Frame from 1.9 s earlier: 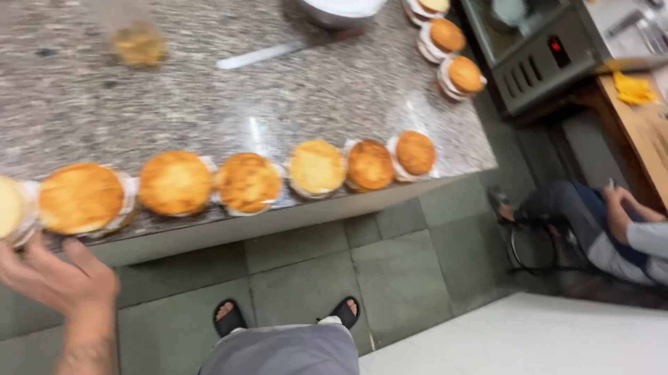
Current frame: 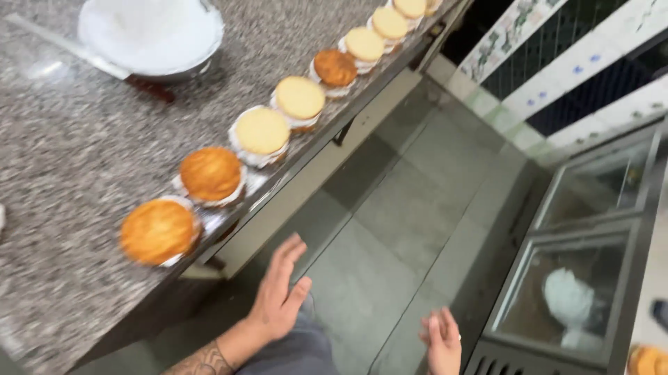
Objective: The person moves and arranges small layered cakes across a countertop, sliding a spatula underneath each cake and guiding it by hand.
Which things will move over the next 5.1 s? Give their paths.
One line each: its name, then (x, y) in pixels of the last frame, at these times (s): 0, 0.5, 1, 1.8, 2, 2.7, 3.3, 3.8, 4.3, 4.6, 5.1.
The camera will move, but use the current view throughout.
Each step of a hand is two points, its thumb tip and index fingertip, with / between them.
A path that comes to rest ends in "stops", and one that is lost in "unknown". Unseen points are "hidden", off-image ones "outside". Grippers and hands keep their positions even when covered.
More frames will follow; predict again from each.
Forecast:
left hand: (302, 278)/(299, 247) (446, 148)/(440, 151) (449, 78)/(439, 82) outside outside outside outside outside outside outside outside

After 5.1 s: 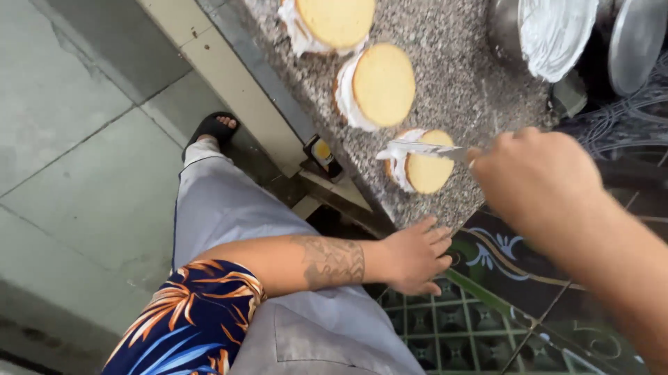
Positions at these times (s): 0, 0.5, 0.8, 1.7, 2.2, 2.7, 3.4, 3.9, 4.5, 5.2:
black-handled metal spatula: (454, 153) (491, 230) (610, 224) (514, 138) (461, 202) (539, 189) (424, 245) (346, 260) (410, 173) (350, 214)
small cream-layered sponge cake: (423, 161) (423, 161) (423, 161) (423, 161) (423, 161) (423, 161) (423, 161) (423, 161) (455, 119) (473, 106)
left hand: (437, 292)/(445, 255) (426, 335)/(417, 311) (406, 221)/(432, 195) (415, 217)/(439, 174) (421, 299)/(418, 268) (385, 222)/(374, 215) (369, 195)/(376, 183) (398, 183)/(421, 164) (427, 54)/(438, 38) (385, 78)/(404, 52)
right hand: (497, 174)/(493, 166) (501, 235)/(501, 229) (593, 235)/(587, 232) (539, 174)/(526, 171) (477, 222)/(478, 213) (571, 239)/(549, 213) (373, 293)/(383, 282) (279, 291)/(302, 271) (349, 194)/(342, 186) (296, 262)/(310, 251)

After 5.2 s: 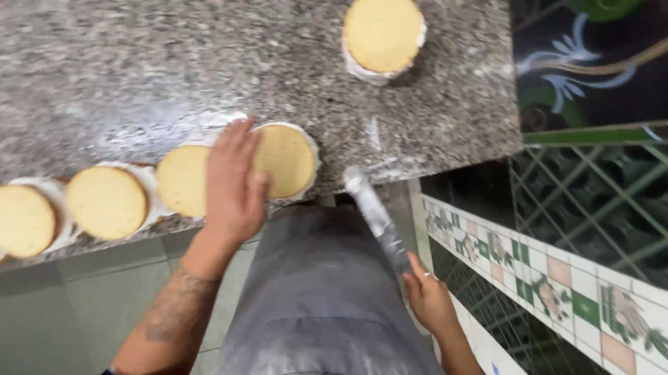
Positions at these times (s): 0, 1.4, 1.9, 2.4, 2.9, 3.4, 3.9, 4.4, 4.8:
black-handled metal spatula: (388, 237) (353, 204) (384, 90) (411, 79) (247, 97) (345, 173) (432, 67) (393, 151) (399, 72)
small cream-layered sponge cake: (281, 161) (284, 131) (312, 127) stops
left hand: (265, 174)/(255, 134) (332, 180)/(317, 128) (351, 174)/(332, 119) (359, 163)/(331, 112) (392, 154)/(351, 103) (482, 222)/(459, 190) (345, 185)/(331, 132) (309, 143)/(325, 114) (363, 182)/(345, 124)
right hand: (411, 276)/(415, 254) (382, 225)/(375, 213) (465, 121)/(420, 99) (438, 31)/(433, 49) (257, 86)/(278, 82) (376, 165)/(372, 148) (510, 52)/(471, 39) (429, 139)/(429, 144) (426, 50)/(428, 52)

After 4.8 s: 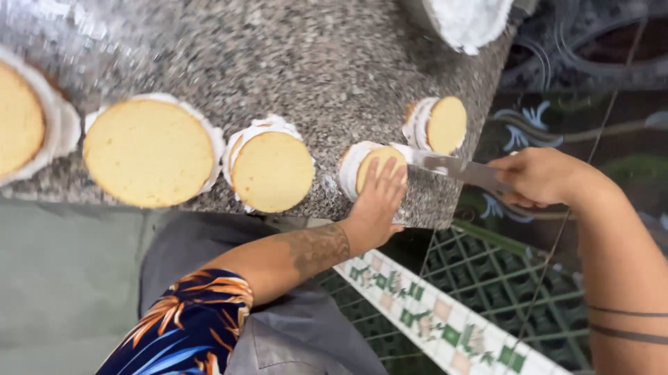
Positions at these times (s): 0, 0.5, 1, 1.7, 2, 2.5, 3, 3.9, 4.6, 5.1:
black-handled metal spatula: (470, 173) (432, 153) (444, 226) (378, 253) (378, 253) (338, 235) (338, 209) (386, 252) (417, 197) (393, 133)
small cream-layered sponge cake: (374, 173) (374, 173) (374, 173) (374, 173) (374, 173) (371, 166) (413, 75) stops
small cream-layered sponge cake: (269, 169) (269, 169) (269, 169) (269, 169) (269, 169) (269, 169) (269, 169) (326, 160) (325, 150) (343, 148)
left hand: (406, 233)/(407, 182) (434, 250)/(425, 208) (453, 306)/(440, 279) (400, 207)/(409, 174) (400, 195)/(400, 157) (216, 227)/(198, 139) (207, 216)/(204, 160) (347, 208)/(350, 160) (351, 212)/(356, 164) (379, 217)/(378, 167)
right hand: (506, 178)/(492, 172) (484, 162)/(450, 157) (490, 233)/(470, 222) (365, 284)/(376, 267) (368, 280)/(363, 275) (344, 255)/(337, 265) (344, 241)/(335, 250) (393, 280)/(394, 267) (437, 231)/(431, 216) (467, 132)/(455, 126)

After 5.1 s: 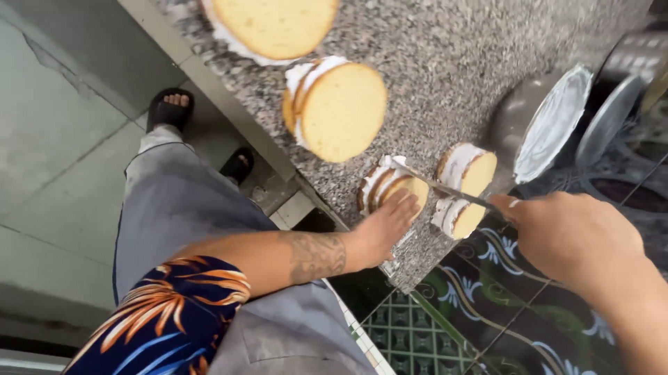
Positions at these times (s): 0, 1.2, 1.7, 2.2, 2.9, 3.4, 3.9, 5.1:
black-handled metal spatula: (459, 195) (451, 243) (525, 227) (478, 240) (472, 169) (448, 185) (432, 250) (343, 259)
left hand: (387, 258)/(409, 216) (426, 305)/(412, 286) (401, 243)/(422, 213) (389, 251)/(407, 209) (393, 255)/(405, 210) (400, 297)/(401, 262) (381, 304)/(381, 279) (340, 256)/(360, 235)
right hand: (526, 224)/(509, 216) (483, 265)/(482, 251) (555, 260)/(536, 237) (506, 263)/(500, 263) (526, 184)/(504, 189) (480, 220)/(486, 209) (469, 273)/(465, 260) (301, 281)/(325, 274)

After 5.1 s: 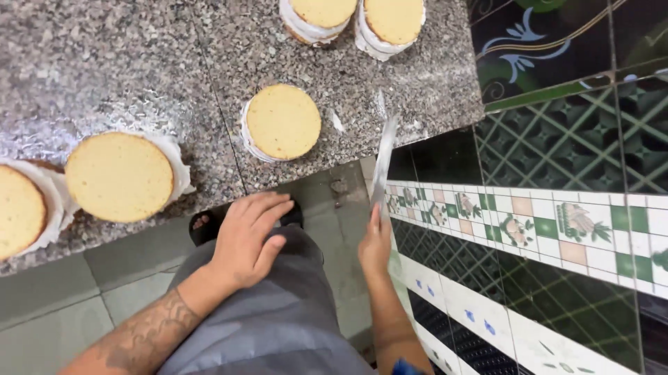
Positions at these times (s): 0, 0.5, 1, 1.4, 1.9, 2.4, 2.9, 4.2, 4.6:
black-handled metal spatula: (380, 182) (361, 220) (325, 189) (425, 152) (324, 46) (282, 67) (381, 130) (296, 117) (301, 223)
small cream-layered sponge cake: (281, 123) (281, 123) (281, 123) (281, 123) (281, 123) (281, 123) (281, 123) (238, 42) outside
left hand: (285, 237)/(288, 201) (298, 180)/(292, 147) (322, 155)/(305, 113) (335, 167)/(320, 124) (334, 213)/(328, 168) (343, 231)/(336, 198) (384, 260)/(366, 238) (294, 266)/(291, 252) (191, 200)/(168, 155)
right hand: (373, 231)/(380, 208) (381, 248)/(377, 235) (366, 229)/(356, 212) (466, 168)/(457, 153) outside/(348, 5) (313, 17)/(313, 27) (442, 145)/(414, 130) (311, 143)/(310, 148) (318, 247)/(321, 235)

